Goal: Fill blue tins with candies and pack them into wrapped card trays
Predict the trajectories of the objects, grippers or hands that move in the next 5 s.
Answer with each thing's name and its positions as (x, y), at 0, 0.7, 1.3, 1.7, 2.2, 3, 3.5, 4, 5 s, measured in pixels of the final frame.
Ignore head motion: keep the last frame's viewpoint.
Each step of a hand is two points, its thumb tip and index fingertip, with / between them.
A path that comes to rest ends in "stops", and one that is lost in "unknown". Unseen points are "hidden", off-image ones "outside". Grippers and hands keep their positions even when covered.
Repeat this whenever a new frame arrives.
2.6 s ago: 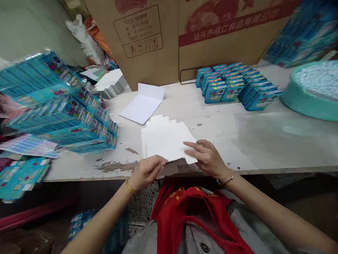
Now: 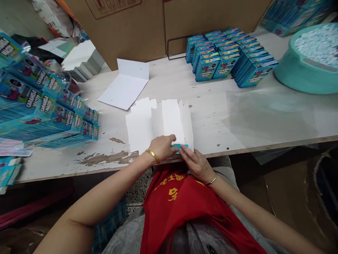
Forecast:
white and blue card tray blank: (173, 126) (174, 126) (172, 121) (174, 131) (178, 137) (178, 137) (192, 128) (189, 122) (187, 127)
left hand: (177, 148)/(174, 141) (172, 155)/(164, 132) (175, 153)/(183, 136) (196, 146)/(197, 145) (174, 125)/(179, 119) (175, 121)/(175, 122) (182, 138)/(185, 124) (182, 126)/(182, 127) (178, 134)/(180, 132)
right hand: (187, 159)/(178, 149) (182, 155)/(176, 153) (182, 155)/(175, 149) (201, 136)/(190, 122) (195, 137)/(190, 126) (197, 127)/(193, 128) (204, 116)/(198, 118) (199, 136)/(195, 124) (196, 137)/(201, 139)

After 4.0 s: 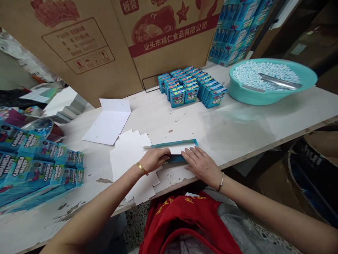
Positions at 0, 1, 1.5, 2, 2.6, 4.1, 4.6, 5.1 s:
white and blue card tray blank: (174, 151) (174, 154) (172, 151) (177, 159) (181, 155) (177, 140) (180, 133) (183, 127)
bunch of blue candy tins: (177, 96) (177, 96) (177, 96) (177, 96) (177, 96) (177, 96) (172, 92) (173, 90)
left hand: (168, 156)/(169, 156) (167, 163)/(169, 160) (173, 166)/(176, 164) (160, 176)/(164, 173) (180, 171)/(177, 172) (178, 158)/(177, 153) (179, 97)/(174, 79) (172, 94)/(169, 72)
right hand: (186, 163)/(180, 153) (185, 162)/(190, 163) (187, 152)/(187, 151) (180, 183)/(184, 181) (196, 188)/(187, 173) (182, 159)/(187, 141) unknown

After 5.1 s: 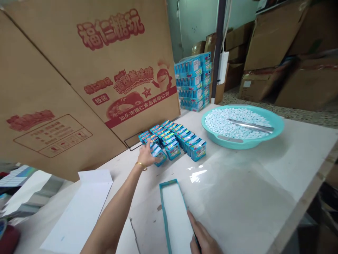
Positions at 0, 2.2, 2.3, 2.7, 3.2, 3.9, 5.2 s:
white and blue card tray blank: (176, 219) hidden (170, 217) (174, 220) (172, 221) (179, 241) (179, 241)
bunch of blue candy tins: (157, 154) (167, 190) stops
bunch of blue candy tins: (172, 149) (172, 144) (166, 140) (171, 243) (175, 232) (178, 246) (178, 246)
clear plastic sleeve: (232, 194) (232, 194) (232, 194) (232, 194) (232, 194) (244, 200) hidden
left hand: (158, 159)/(150, 138) (174, 150)/(167, 128) (168, 148)/(154, 124) outside/(156, 205) outside/(182, 212) outside (250, 253)/(248, 251)

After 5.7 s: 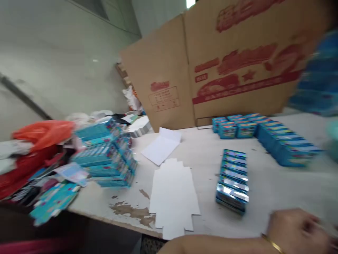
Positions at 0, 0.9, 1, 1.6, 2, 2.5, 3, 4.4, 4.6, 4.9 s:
white and blue card tray blank: (232, 192) (231, 177) (237, 177) (200, 194) (197, 232) (208, 237) (213, 226) (208, 216) stops
bunch of blue candy tins: (234, 163) (233, 153) (238, 153) (186, 165) (205, 203) (222, 213) (225, 204) (216, 192) stops
bunch of blue candy tins: (233, 190) (234, 178) (242, 180) (181, 204) (188, 244) (197, 249) (207, 239) (202, 229) stops
clear plastic sleeve: hidden (325, 199) (325, 199) (288, 199) (250, 190) (242, 180) (240, 176) (230, 167) (231, 168) (227, 171)

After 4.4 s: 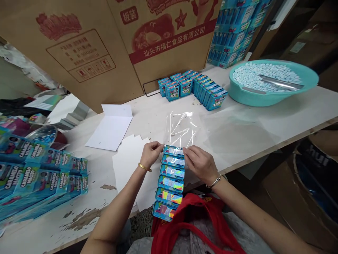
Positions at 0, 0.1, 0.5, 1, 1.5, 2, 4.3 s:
white and blue card tray blank: (170, 185) (170, 185) (170, 185) (170, 185) (164, 194) (172, 181) (164, 190)
bunch of blue candy tins: (173, 162) (173, 162) (173, 162) (173, 162) (152, 177) (158, 171) (120, 199)
bunch of blue candy tins: (168, 198) (168, 198) (168, 198) (168, 198) (173, 204) (186, 180) (183, 174)
clear plastic sleeve: (178, 132) (180, 132) (177, 136) (172, 164) (157, 184) (168, 171) (165, 169)
left hand: (164, 145)/(162, 153) (162, 147)/(161, 154) (160, 155)/(159, 160) (155, 182)/(152, 190) (183, 237)/(180, 241) (142, 160)/(140, 164) (86, 210)/(89, 214)
right hand: (185, 155)/(180, 152) (184, 157)/(179, 154) (187, 160)/(190, 162) (187, 187)/(189, 193) (196, 196)/(205, 206) (199, 186)/(205, 194) unknown

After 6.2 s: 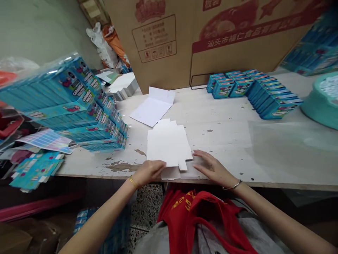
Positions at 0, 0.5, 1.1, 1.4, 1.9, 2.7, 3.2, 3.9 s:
white and blue card tray blank: (187, 154) (209, 152) (212, 156) (215, 151) (216, 147) (218, 142) (217, 140) (215, 138)
right hand: (194, 165)/(191, 154) (236, 179)/(228, 172) (236, 176)/(229, 177) (235, 180)/(223, 174) (232, 183)/(221, 174) (229, 179)/(225, 167) (223, 173)/(218, 159) (223, 167)/(217, 164)

